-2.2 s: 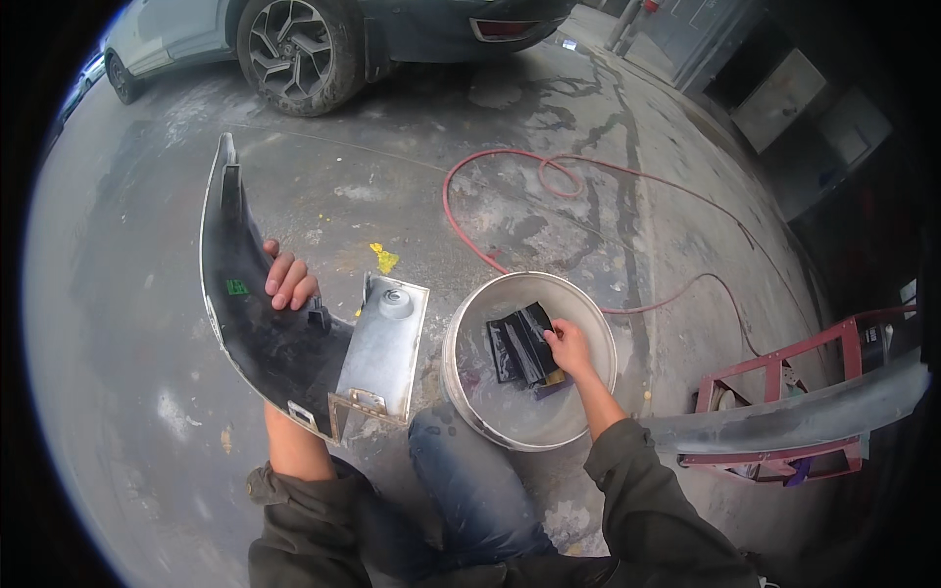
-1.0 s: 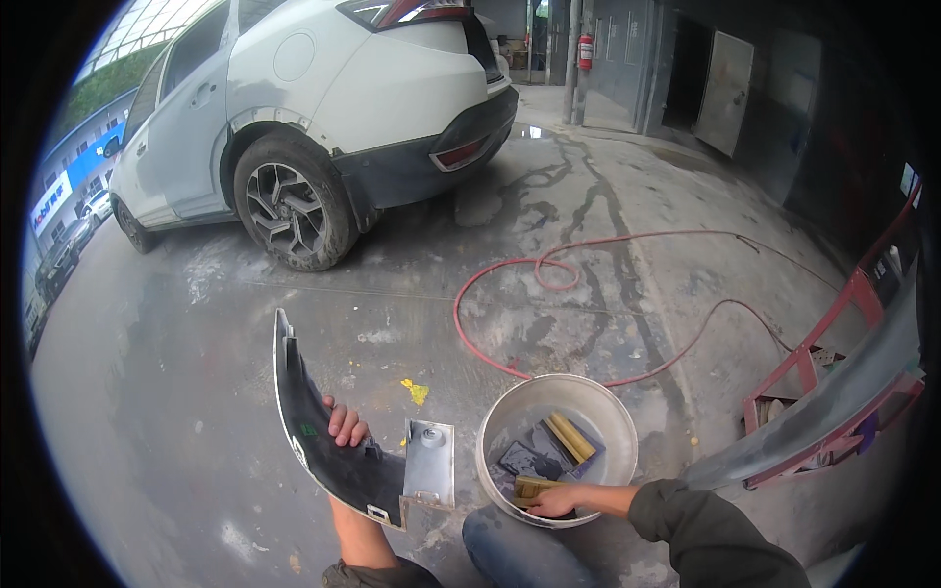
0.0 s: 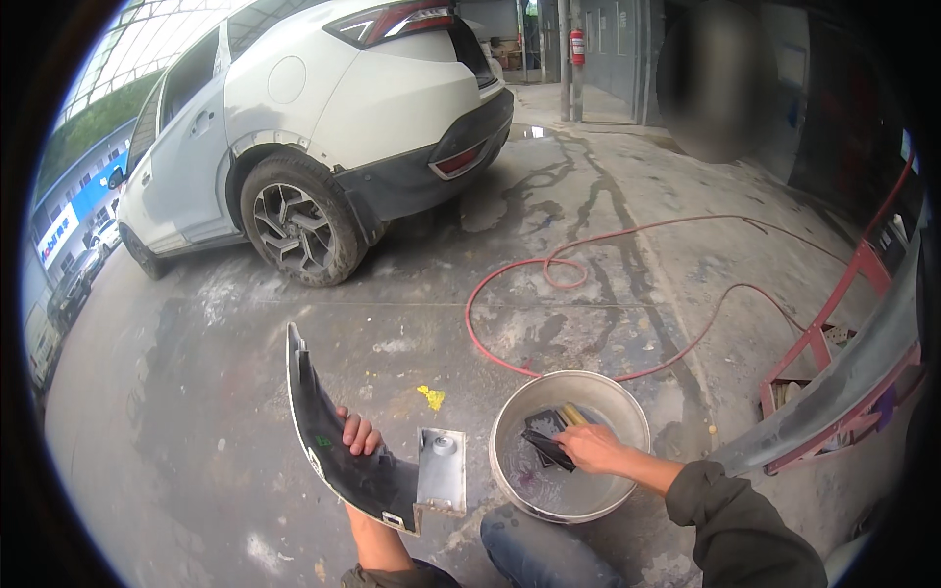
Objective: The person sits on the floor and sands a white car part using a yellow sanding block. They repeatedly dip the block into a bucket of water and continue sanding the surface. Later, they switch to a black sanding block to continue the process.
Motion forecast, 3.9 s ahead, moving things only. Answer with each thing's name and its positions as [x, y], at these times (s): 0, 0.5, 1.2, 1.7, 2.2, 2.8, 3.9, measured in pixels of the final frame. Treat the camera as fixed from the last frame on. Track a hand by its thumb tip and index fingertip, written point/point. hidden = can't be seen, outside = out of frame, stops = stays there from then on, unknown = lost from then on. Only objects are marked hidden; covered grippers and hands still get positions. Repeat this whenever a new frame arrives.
white curved car bumper part: [362, 476] [368, 475] [370, 475] [392, 478] [490, 450] [513, 455] [490, 464]
folded black sandpaper: [550, 448] [550, 496] [540, 493] [544, 487] [587, 430] [571, 435] [543, 439]
left hand: [323, 426]/[339, 409] [325, 421]/[342, 407] [328, 418]/[342, 405] [338, 403]/[358, 405] [476, 418]/[472, 428] [491, 432]/[476, 424] [467, 474]/[445, 458]
right hand: [561, 452]/[559, 447] [548, 510]/[554, 504] [531, 500]/[520, 497] [538, 491]/[537, 483] [578, 422]/[571, 425] [545, 430]/[544, 425] [539, 447]/[542, 430]

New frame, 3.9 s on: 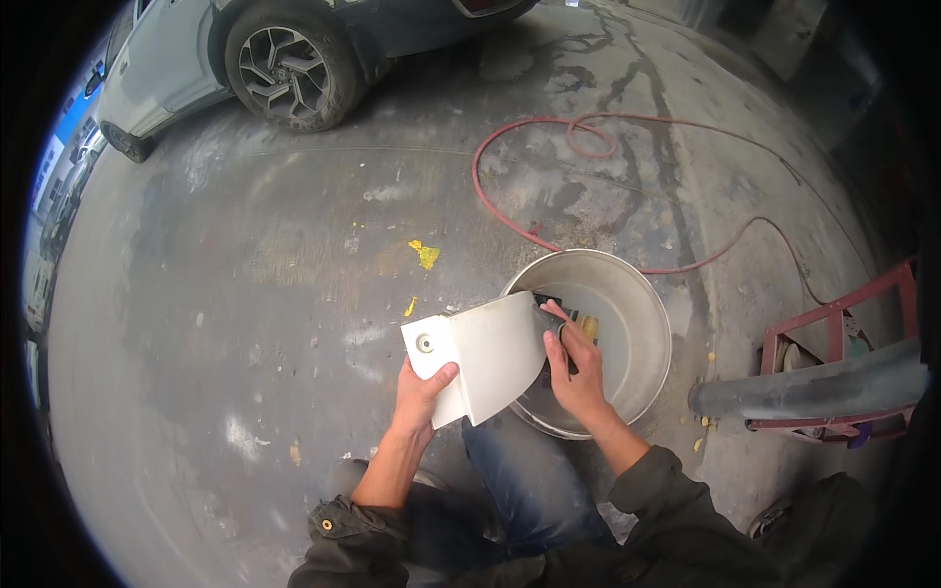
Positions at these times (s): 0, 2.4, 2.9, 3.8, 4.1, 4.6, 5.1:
white curved car bumper part: [485, 353] [516, 265] [487, 261] [470, 246] [468, 292] [487, 304] [574, 286]
folded black sandpaper: [553, 332] [479, 357] [451, 347] [446, 335] [515, 229] [525, 218] [598, 208]
left hand: [458, 364]/[433, 337] [455, 311]/[469, 292] [434, 313]/[447, 288] [405, 312]/[427, 284] [423, 308]/[431, 283] [429, 321]/[437, 291] [531, 396]/[510, 351]
right hand: [546, 341]/[554, 320] [512, 375]/[489, 297] [477, 378]/[441, 295] [433, 379]/[460, 280] [486, 271]/[530, 209] [496, 245]/[537, 202] [601, 212]/[535, 218]

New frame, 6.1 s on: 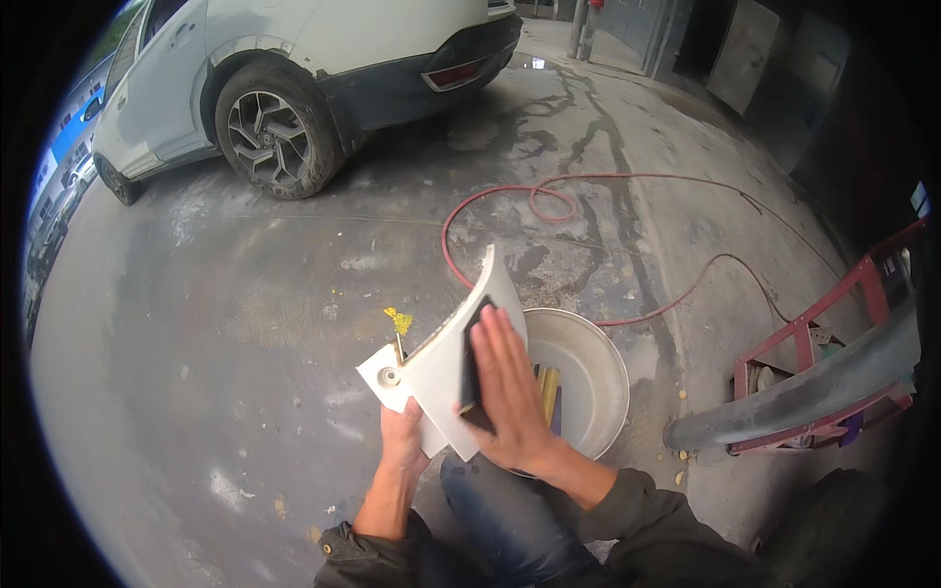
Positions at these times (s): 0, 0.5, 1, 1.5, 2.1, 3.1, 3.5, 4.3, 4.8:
white curved car bumper part: [456, 353] [435, 329] [453, 360] [451, 329] [458, 314] [453, 313] [512, 346] [550, 390] [541, 391]
folded black sandpaper: [475, 367] [429, 415] [525, 327] [554, 325] [504, 385] [502, 370] [540, 326] [572, 294] [581, 307]
left hand: [419, 397]/[422, 364] [380, 371]/[408, 353] [415, 394]/[417, 353] [440, 396]/[409, 366] [458, 394]/[427, 371] [462, 393]/[435, 376] [495, 429]/[471, 405] [507, 479]/[488, 449] [485, 479]/[470, 446]
right hand: [470, 401]/[480, 329] [450, 430]/[427, 365] [496, 346]/[513, 289] [551, 324]/[534, 300] [494, 337]/[481, 351] [478, 343]/[482, 357] [516, 295]/[518, 305] [554, 264]/[544, 260] [557, 279]/[555, 279]

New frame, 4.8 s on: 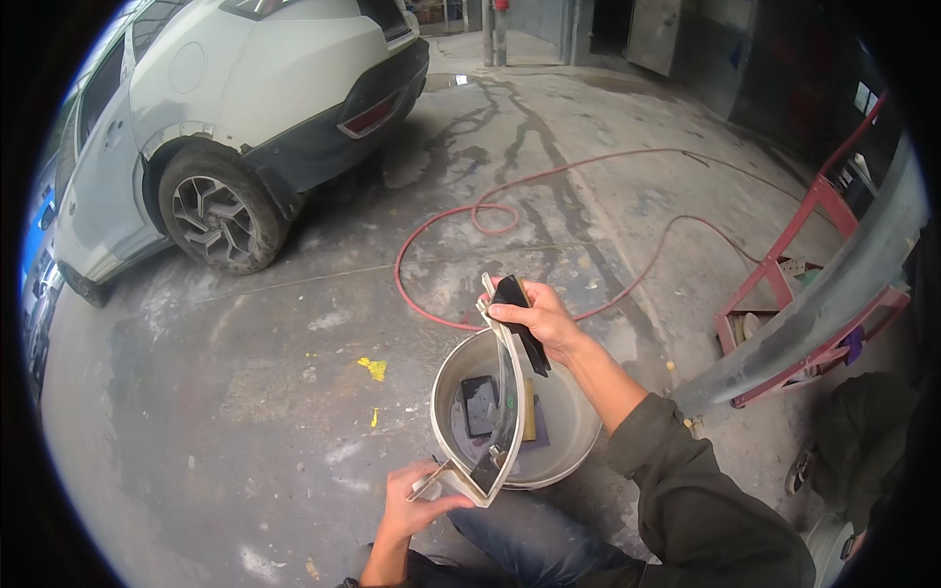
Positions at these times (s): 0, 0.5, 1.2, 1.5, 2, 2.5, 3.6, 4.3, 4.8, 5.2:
white curved car bumper part: [507, 409] [518, 416] [515, 413] [490, 399] [476, 387] [443, 364] [449, 370] [429, 418] [409, 405] [423, 403]
folded black sandpaper: [520, 320] [529, 322] [531, 329] [519, 380] [511, 408] [491, 436] [487, 386] [504, 334] [493, 367] [497, 369]
left hand: [476, 503]/[453, 476] [480, 507]/[457, 477] [478, 502]/[458, 470] [473, 486]/[449, 459] [470, 470]/[446, 446] [461, 442]/[433, 428] [468, 442]/[441, 426] [393, 476]/[373, 447] [369, 449]/[358, 421] [412, 441]/[384, 416]
right hand: [489, 301]/[489, 301] [503, 288]/[502, 300] [503, 297]/[502, 307] [494, 349]/[494, 350] [488, 373]/[486, 369] [470, 405]/[470, 405] [462, 363]/[464, 368] [483, 307]/[492, 311] [499, 377]/[475, 364] [458, 402]/[431, 382]

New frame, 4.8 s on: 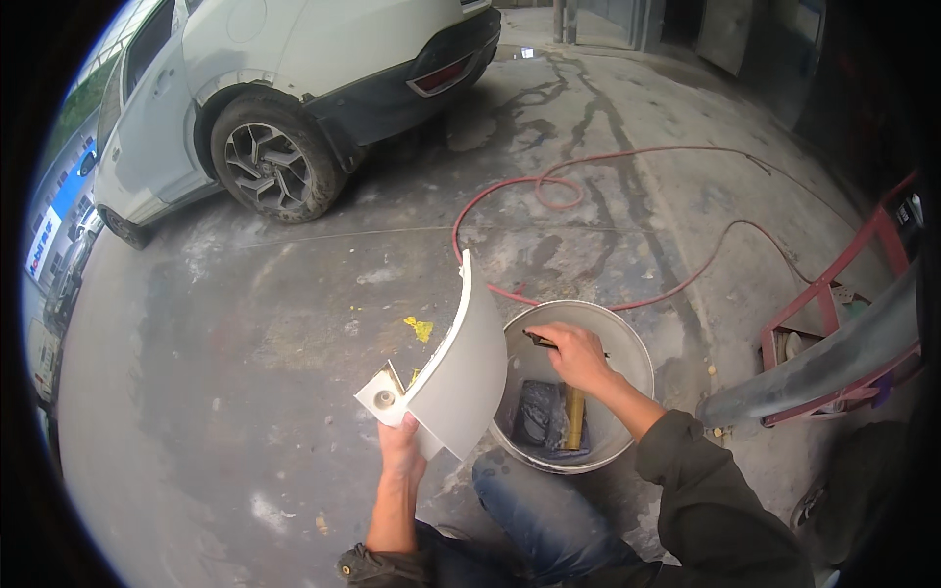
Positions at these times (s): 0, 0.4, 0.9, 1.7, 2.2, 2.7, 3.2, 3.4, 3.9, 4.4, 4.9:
white curved car bumper part: [457, 370] [473, 370] [475, 371] [526, 367] [547, 394] [452, 356] [462, 343] [455, 346] [478, 369] [484, 369] [433, 359]
folded black sandpaper: [547, 343] [560, 346] [546, 351] [560, 332] [570, 301] [580, 374] [469, 366] [447, 368] [475, 304] [491, 286] [446, 341]
left hand: [410, 412]/[401, 381] [457, 409]/[429, 380] [463, 415]/[433, 383] [495, 441]/[471, 408] [494, 458]/[474, 423] [391, 388]/[418, 372] [442, 366]/[444, 351] [439, 375]/[443, 353] [451, 368]/[445, 352] [439, 389]/[438, 365] [406, 372]/[421, 354]
right hand: [551, 354]/[529, 337] [514, 375]/[490, 350] [520, 360]/[493, 341] [538, 300]/[536, 304] [554, 270]/[561, 277] [574, 378]/[569, 364] [468, 407]/[485, 348] [437, 428]/[447, 338] [458, 353]/[481, 289] [480, 290]/[498, 268] [439, 356]/[460, 302]

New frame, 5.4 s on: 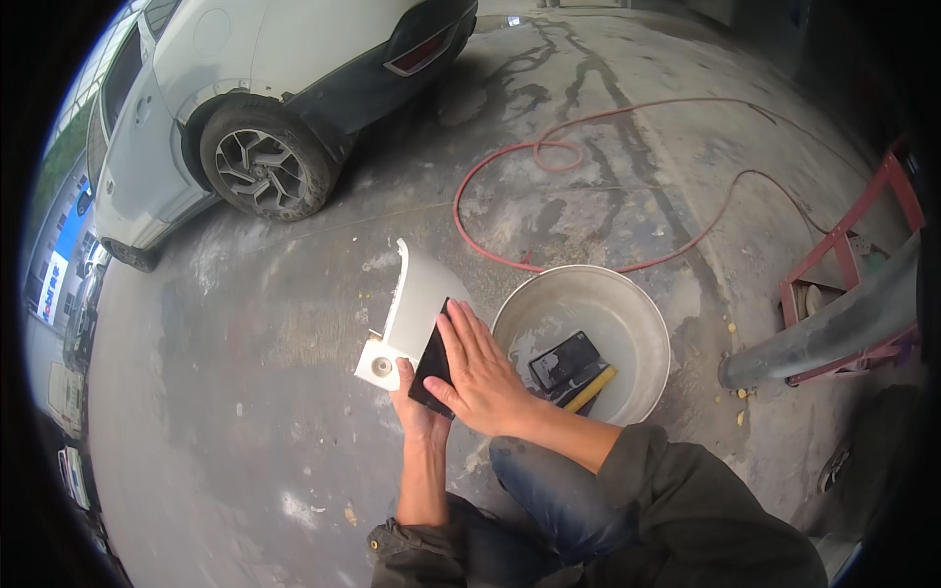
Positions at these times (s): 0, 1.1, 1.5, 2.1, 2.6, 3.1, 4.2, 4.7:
white curved car bumper part: [416, 316] [424, 331] [398, 309] [465, 359] [462, 331] [424, 353] [412, 360] [393, 363]
folded black sandpaper: [437, 363] [447, 286] [425, 367] [495, 247] [488, 340] [502, 374] [352, 402] [349, 411]
left hand: [398, 359]/[413, 337] [376, 369]/[408, 338] [360, 379]/[389, 343] [423, 375]/[436, 359] [450, 361]/[445, 338] [373, 360]/[414, 322] [359, 381]/[397, 358] [346, 384]/[386, 357]
right hand: [431, 373]/[449, 308] [447, 289]/[469, 253] [431, 372]/[466, 319] [493, 232]/[516, 208] [480, 349]/[505, 280] [484, 391]/[488, 323] [349, 446]/[344, 361] [339, 436]/[332, 366]

